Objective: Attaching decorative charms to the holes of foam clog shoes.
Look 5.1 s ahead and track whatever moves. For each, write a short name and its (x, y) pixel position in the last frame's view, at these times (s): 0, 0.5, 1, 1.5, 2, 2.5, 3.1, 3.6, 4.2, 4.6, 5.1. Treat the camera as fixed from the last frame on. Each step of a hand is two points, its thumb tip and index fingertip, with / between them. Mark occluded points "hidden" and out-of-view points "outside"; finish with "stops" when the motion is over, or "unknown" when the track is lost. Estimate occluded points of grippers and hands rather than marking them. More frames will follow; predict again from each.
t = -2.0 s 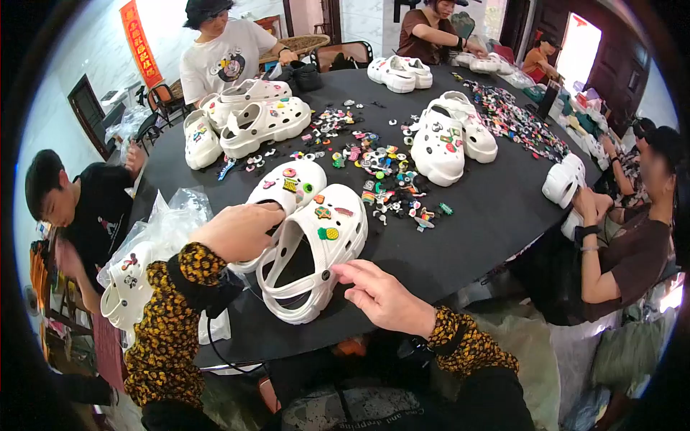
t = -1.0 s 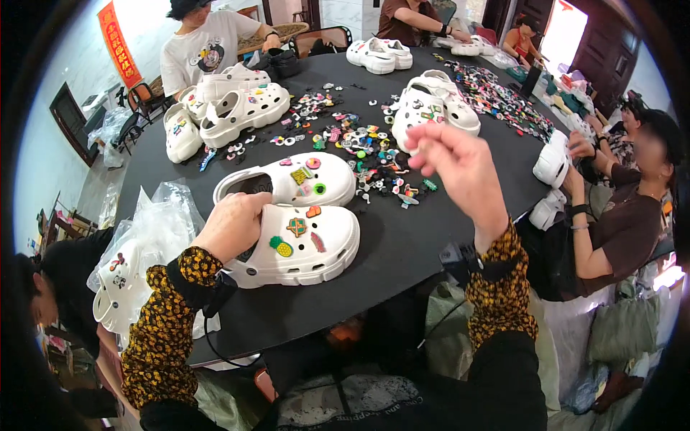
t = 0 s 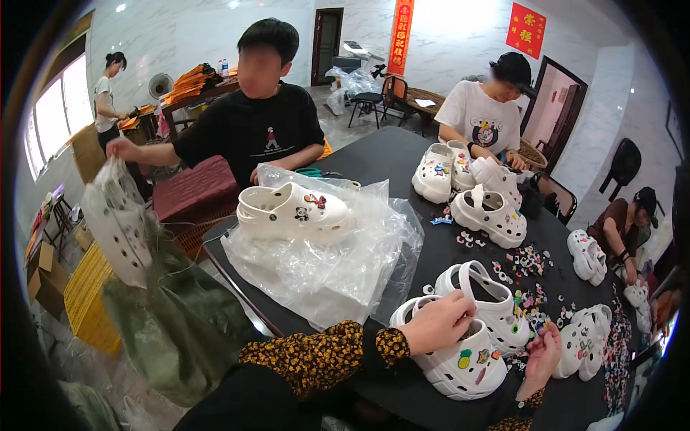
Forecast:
left hand: (467, 320)/(468, 315) (465, 323)/(466, 318) (461, 325)/(461, 321) (460, 326)/(462, 322) (461, 327)/(463, 324) (460, 326)/(462, 324) (461, 327)/(462, 324) (462, 327)/(461, 325) (461, 326)/(462, 323) (459, 326)/(460, 323) (450, 319)/(454, 318)
right hand: (551, 331)/(551, 323) (546, 337)/(547, 330) (542, 337)/(541, 330) (540, 336)/(539, 330) (538, 338)/(537, 331) (538, 338)/(537, 331) (519, 347)/(525, 338) (515, 350)/(520, 346) (515, 350)/(521, 349) (530, 338)/(533, 341) (544, 334)/(541, 333)

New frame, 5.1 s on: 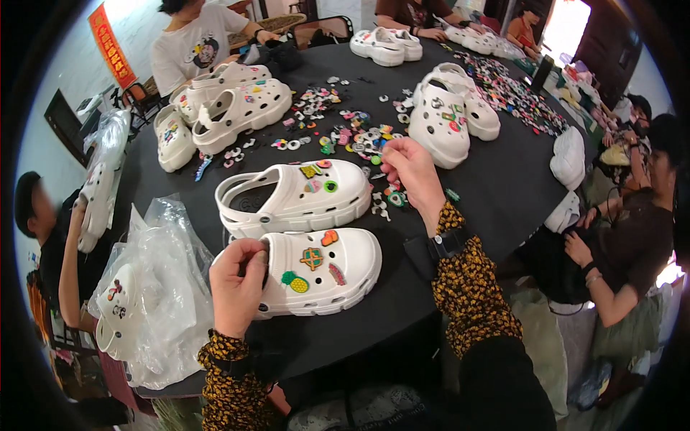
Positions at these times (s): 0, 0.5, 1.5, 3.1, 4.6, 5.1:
orange, white and red charm: hidden hidden hidden (329, 238) (357, 232) (354, 248)
left hand: (258, 254)/(261, 248) (257, 258)/(259, 249) (290, 284)/(293, 264) (299, 278)/(296, 268) (308, 274)/(303, 270) (307, 269)/(306, 261)
right hand: (385, 150)/(384, 150) (392, 171)/(393, 166) (387, 149)/(384, 149) (348, 232)/(333, 226) (366, 245)/(362, 237) (363, 269)/(353, 257)

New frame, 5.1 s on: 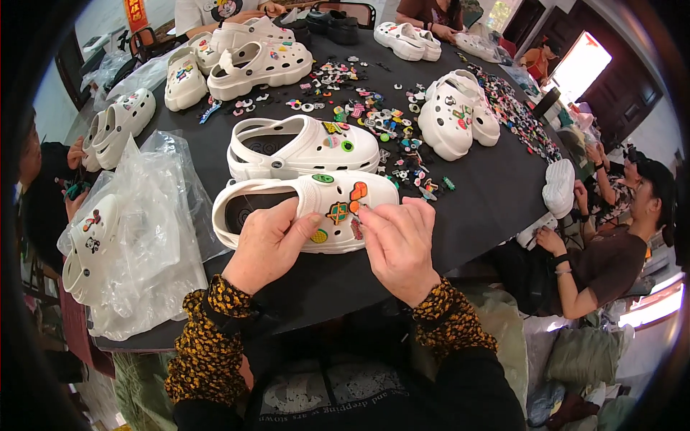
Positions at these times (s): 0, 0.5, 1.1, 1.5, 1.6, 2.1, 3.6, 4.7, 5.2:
white clog with pineapple charm: (310, 213) (310, 212) (311, 214) (307, 210) (308, 211) (296, 233) stops
orange, white and red charm: (358, 210) (354, 210) (347, 208) (348, 203) (352, 204) (339, 224) stops
left hand: (316, 218)/(314, 212) (317, 218)/(312, 217) (324, 227)/(308, 235) (317, 215)/(306, 220) (315, 211)/(310, 212) (292, 212)/(277, 217) (283, 170)/(280, 172) (283, 168)/(279, 185) (283, 167)/(278, 187)
right hand: (368, 229)/(365, 212) (370, 236)/(363, 211) (360, 241)/(357, 220) (363, 231)/(357, 208) (375, 230)/(364, 211) (462, 96)/(452, 83) (376, 143)/(370, 137) (391, 115)/(388, 109) (367, 140)/(362, 134)

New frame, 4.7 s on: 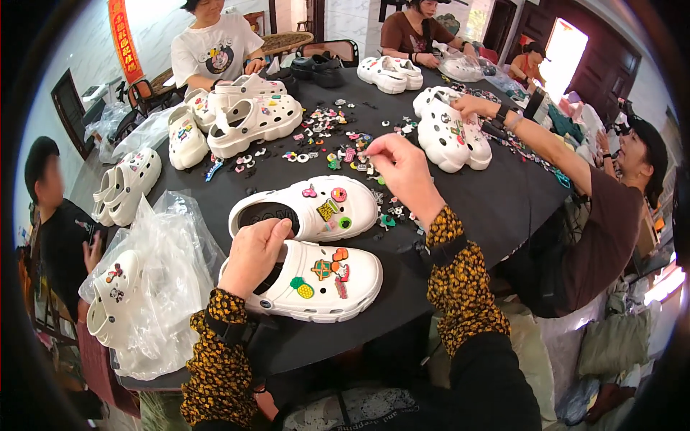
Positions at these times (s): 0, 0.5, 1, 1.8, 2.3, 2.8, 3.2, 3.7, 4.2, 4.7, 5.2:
small green charm: (386, 221) (386, 221) (386, 221) (386, 221) (386, 221) (386, 221) (395, 210) (407, 196) (414, 199) (411, 207) (402, 206)
right hand: (378, 158)/(374, 153) (363, 181)/(358, 176) (377, 168)/(375, 171) (421, 180)/(418, 179) (414, 207)/(411, 202) (419, 201)/(420, 199) (389, 225)/(379, 211) (410, 202)/(400, 190) (415, 195)/(404, 186) (413, 202)/(406, 199) (410, 206)/(406, 202)

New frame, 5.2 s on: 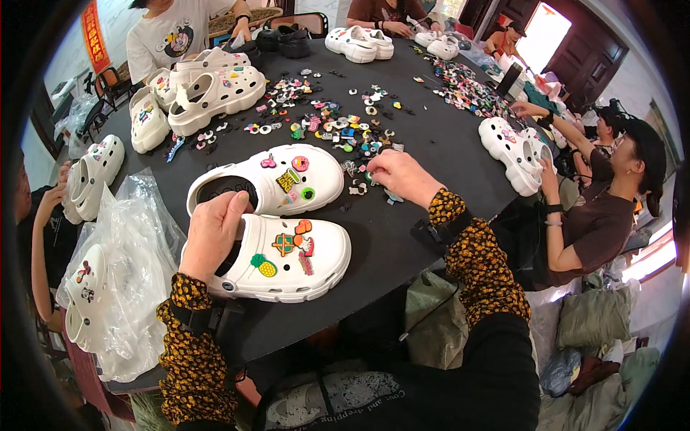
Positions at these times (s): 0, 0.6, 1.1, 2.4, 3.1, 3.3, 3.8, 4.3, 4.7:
white clog with pink, yellow and green charms: (268, 183) (258, 186) (255, 187) (250, 191) (248, 191) (247, 190) (243, 193) (246, 186) (224, 186)
small green charm: (369, 176) (360, 160) (352, 144) (288, 160) (286, 168) (286, 173) (283, 179) hidden hidden
left hand: (242, 192)/(242, 211) (246, 193)/(245, 211) (245, 196)/(249, 195) (270, 192)/(264, 212) (272, 195)/(268, 213) (273, 197)/(267, 214) (274, 201)/(261, 223) (266, 185)/(265, 185) (209, 193)/(207, 171)
right hand: (377, 175)/(373, 170) (384, 171)/(386, 169) (365, 144)/(360, 144) (298, 160)/(298, 157) (304, 175)/(297, 170) (311, 182)/(294, 175) (309, 194)/(298, 185) (311, 170)/(293, 159) (279, 176)/(262, 163)

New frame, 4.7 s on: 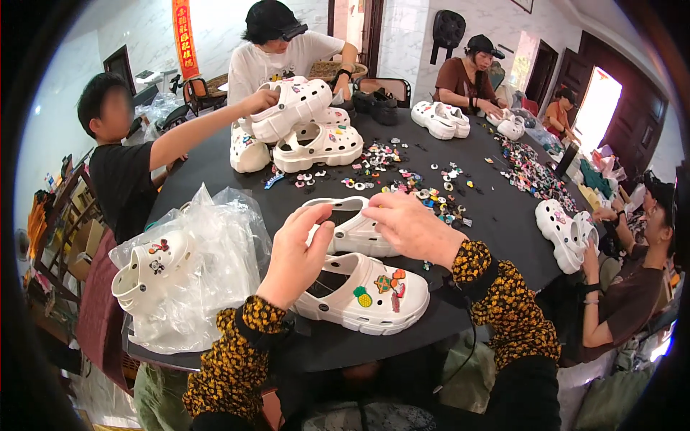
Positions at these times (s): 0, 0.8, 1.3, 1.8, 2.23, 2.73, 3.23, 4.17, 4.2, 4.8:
white clog with pineapple charm: (358, 293) (354, 292) (355, 292) (418, 260) (480, 224) (493, 218) (499, 218) stops
white clog with pink, yellow and green charms: (356, 224) (342, 222) (342, 228) (407, 197) (485, 182) (510, 187) (516, 195) stops
left hand: (324, 226)/(325, 209) (281, 242)/(284, 234) (283, 245)/(285, 238) (282, 247)/(285, 241) (282, 250)/(286, 243) (283, 251)/(288, 244) (284, 255)/(288, 248) (282, 246)/(288, 236) (282, 246)/(289, 236) (289, 92)/(298, 85)
right hand: (378, 228)/(366, 215) (343, 264)/(341, 234) (352, 253)/(351, 243) (431, 222)/(424, 210) (486, 191)/(482, 185) (507, 189)/(507, 185) (425, 170)/(411, 163) (348, 414)/(361, 396) (350, 405)/(360, 386) (387, 214)/(381, 214)

